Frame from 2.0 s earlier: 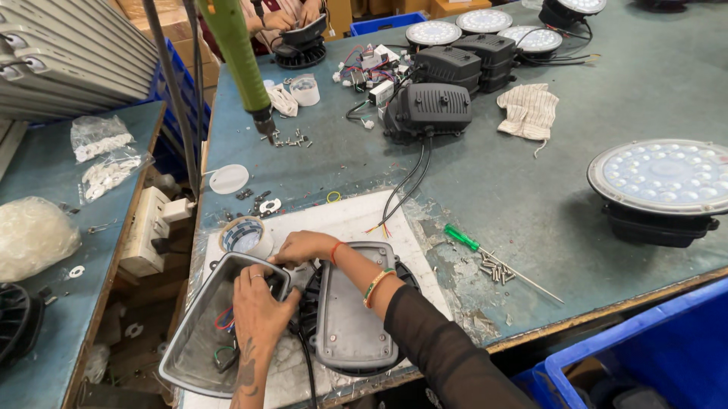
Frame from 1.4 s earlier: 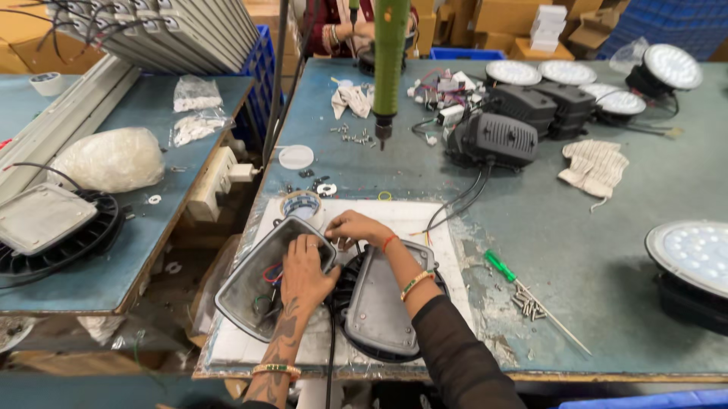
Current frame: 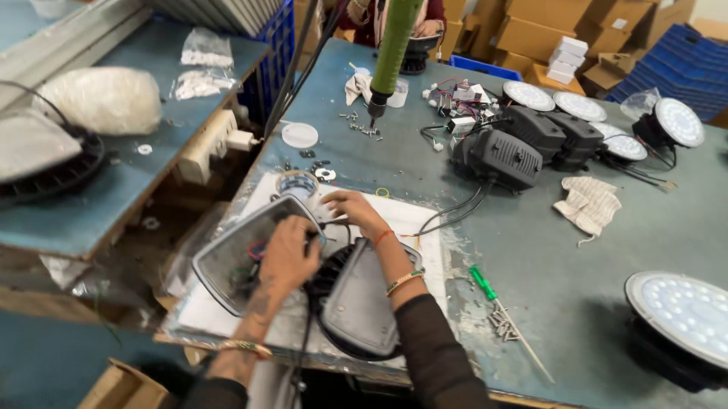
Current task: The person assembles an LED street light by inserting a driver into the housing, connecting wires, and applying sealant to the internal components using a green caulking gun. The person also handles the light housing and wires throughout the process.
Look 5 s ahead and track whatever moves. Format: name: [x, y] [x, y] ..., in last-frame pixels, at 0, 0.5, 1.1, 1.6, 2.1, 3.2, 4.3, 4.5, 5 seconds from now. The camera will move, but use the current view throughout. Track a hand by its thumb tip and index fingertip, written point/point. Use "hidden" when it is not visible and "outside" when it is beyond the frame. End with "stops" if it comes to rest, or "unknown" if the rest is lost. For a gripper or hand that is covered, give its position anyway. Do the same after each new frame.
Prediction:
dark grey ribbed housing cover: [253, 257] [261, 253] [264, 233] [267, 237] [267, 237] [267, 237] [276, 235] [281, 236] [294, 211]
white LED driver with wires: hidden hidden hidden [285, 248] [285, 248] [285, 248] [295, 246] [296, 244] [328, 255]
left hand: [317, 241]/[311, 231] [323, 233]/[322, 226] [326, 224]/[324, 198] [114, 374]/[112, 363] outside [219, 283]/[201, 260] [232, 234]/[227, 221] [244, 227]/[239, 215] [281, 211]/[269, 192]
right hand: [333, 203]/[326, 209] [365, 174]/[369, 160] [652, 197]/[641, 193] [393, 333]/[385, 316] outside [378, 339]/[380, 332] [383, 295]/[384, 288] [346, 281]/[343, 264] [324, 249]/[307, 225]

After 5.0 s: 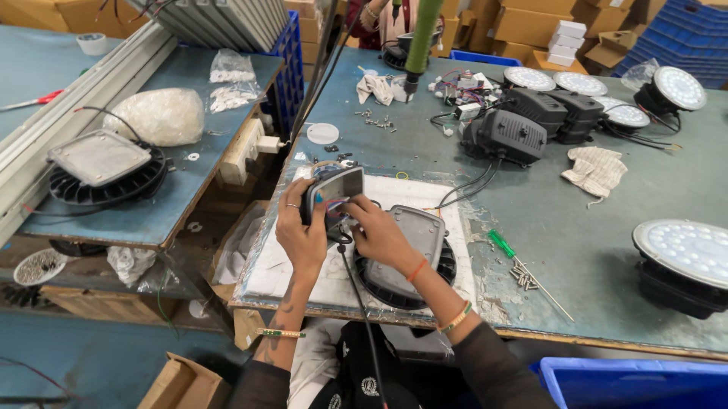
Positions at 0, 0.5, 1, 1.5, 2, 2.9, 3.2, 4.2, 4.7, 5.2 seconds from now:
dark grey ribbed housing cover: [331, 193] [430, 226] [431, 211] [426, 199] [416, 198] [403, 197] [400, 196] [395, 189] [400, 187] [401, 189]
white LED driver with wires: [358, 237] [388, 244] [418, 252] [419, 231] [416, 234] [409, 234] [415, 233] [410, 229] [405, 230] [406, 235]
left hand: [322, 192]/[310, 177] [467, 264]/[484, 247] [431, 232]/[447, 207] [431, 219]/[440, 193] [421, 213]/[433, 188] [382, 209]/[400, 189] [380, 212]/[393, 188] [390, 199]/[397, 176] [394, 198]/[400, 177] [400, 205]/[407, 181]
right hand: [355, 229]/[340, 208] [416, 273]/[425, 245] [438, 244]/[435, 220] [421, 245]/[425, 220] [428, 279]/[428, 259] [429, 237]/[423, 231] [451, 217]/[442, 220] [422, 206]/[419, 208] [411, 205]/[403, 205] [402, 215]/[408, 196]

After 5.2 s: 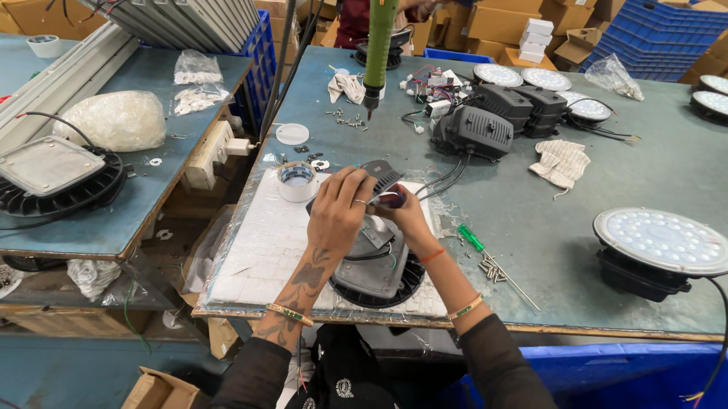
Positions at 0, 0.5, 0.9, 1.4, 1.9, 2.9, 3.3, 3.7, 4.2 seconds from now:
white LED driver with wires: [377, 232] [375, 236] [375, 242] [373, 242] [373, 238] [380, 252] [383, 239] stops
left hand: [364, 200]/[370, 176] [338, 193]/[350, 170] [352, 199]/[363, 178] [359, 202]/[367, 183] [350, 190]/[361, 169] [346, 226]/[366, 198] [339, 211]/[351, 185] [340, 215]/[353, 189] [347, 226]/[360, 201]
right hand: [372, 211]/[378, 193] [372, 226]/[389, 193] [383, 228]/[390, 195] [380, 231]/[374, 224] [372, 240]/[366, 216] [384, 278]/[368, 234] [390, 263]/[379, 215] [388, 259]/[380, 215] [388, 257]/[379, 220]

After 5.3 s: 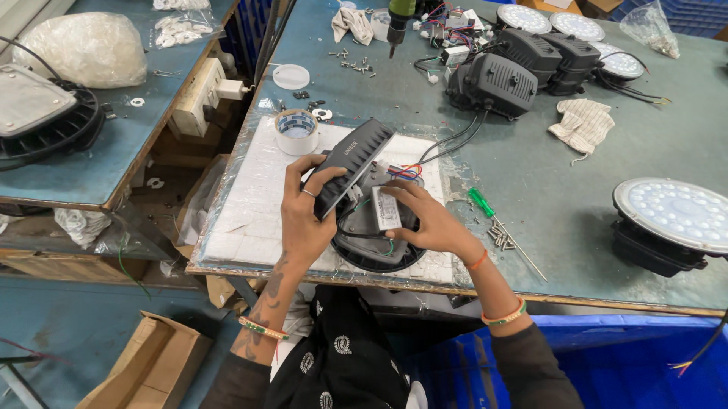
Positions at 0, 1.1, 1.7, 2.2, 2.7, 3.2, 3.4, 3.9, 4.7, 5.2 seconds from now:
dark grey ribbed housing cover: [348, 166] [382, 170] [390, 165] [379, 169] [376, 170] [369, 193] [353, 188] [336, 189] [336, 175] [336, 175]
green electric screwdriver: [402, 9] [402, 9] [402, 9] [402, 9] [402, 9] [402, 9] [402, 9] outside [461, 44] [483, 119]
left hand: [331, 203]/[340, 170] [363, 208]/[380, 174] [376, 190]/[375, 133] [348, 210]/[350, 194] [357, 209]/[361, 161] [342, 241]/[334, 211] [333, 240]/[322, 211] [318, 242]/[310, 208] [393, 244]/[388, 215] [377, 250]/[395, 216]
right hand: [389, 238]/[383, 189] [392, 240]/[389, 195] [372, 198]/[376, 133] [384, 201]/[385, 145] [401, 193]/[405, 160] [388, 210]/[397, 183] [363, 205]/[359, 182] outside/[421, 3] [460, 14]/[456, 9] [498, 123]/[449, 115]

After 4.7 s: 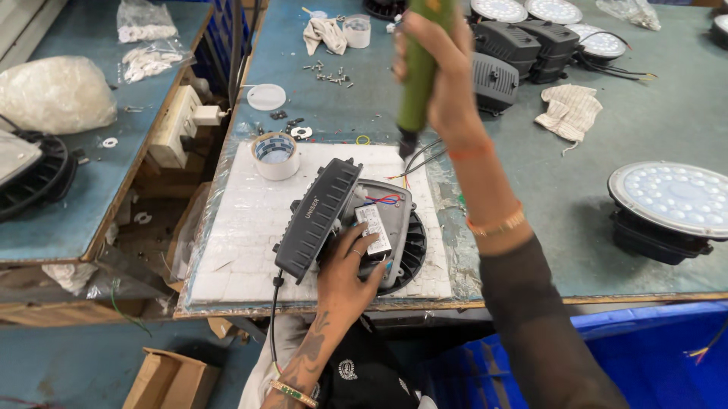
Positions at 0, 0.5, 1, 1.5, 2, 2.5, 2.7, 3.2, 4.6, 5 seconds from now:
white LED driver with wires: [372, 228] [371, 229] [369, 231] [376, 232] [377, 235] [375, 237] [375, 236] [378, 241] stops
green electric screwdriver: [422, 62] [451, 145] [440, 164] [433, 174] [432, 188] [435, 194] [435, 198] [414, 143] [322, 22] outside
left hand: [384, 263]/[375, 235] [369, 271]/[383, 235] [358, 250]/[380, 239] [368, 237]/[390, 238] [365, 235]/[393, 236] [362, 239]/[392, 238] [364, 237]/[389, 239] [369, 231]/[385, 234] [366, 251]/[394, 248] [368, 246]/[395, 247]
right hand: [420, 28]/[417, 22] [470, 140]/[422, 132] [448, 184]/[430, 156] [441, 196]/[414, 166] [441, 212]/[415, 177] [443, 223]/[416, 184] [435, 228]/[413, 187] [409, 211]/[424, 219] outside outside

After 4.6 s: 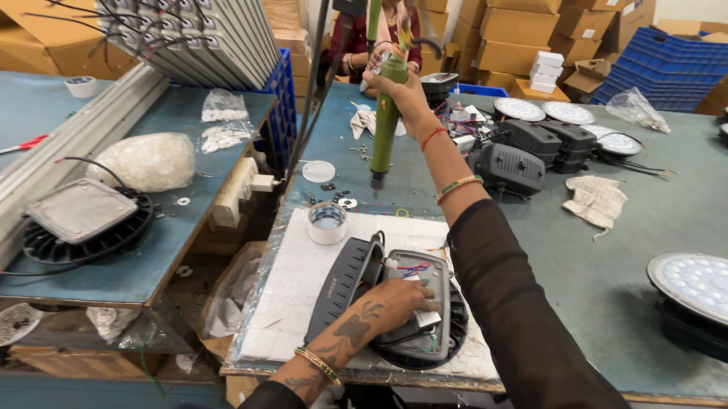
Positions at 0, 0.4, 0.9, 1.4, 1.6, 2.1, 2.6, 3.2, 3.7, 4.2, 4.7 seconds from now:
white LED driver with wires: [423, 307] [424, 305] [424, 301] [424, 299] [423, 293] [425, 292] [422, 291] [420, 298] stops
green electric screwdriver: [388, 114] [430, 94] [485, 132] [509, 158] [544, 173] [540, 178] [518, 215] [490, 251] [483, 251] stops
left hand: [408, 310]/[436, 310] [411, 305]/[436, 309] [406, 314]/[439, 301] [408, 323]/[438, 298] [429, 333]/[437, 296] [427, 334]/[440, 292] [422, 328]/[436, 291] [397, 308]/[434, 299] [402, 302]/[432, 297] stops
right hand: [367, 74]/[371, 66] [449, 57]/[434, 46] [514, 115]/[471, 124] [557, 136]/[489, 156] [591, 159]/[526, 182] [584, 162]/[519, 183] [544, 222]/[488, 220] [507, 267]/[466, 241] [500, 268]/[460, 242] [501, 273]/[462, 245] [494, 274]/[458, 245]

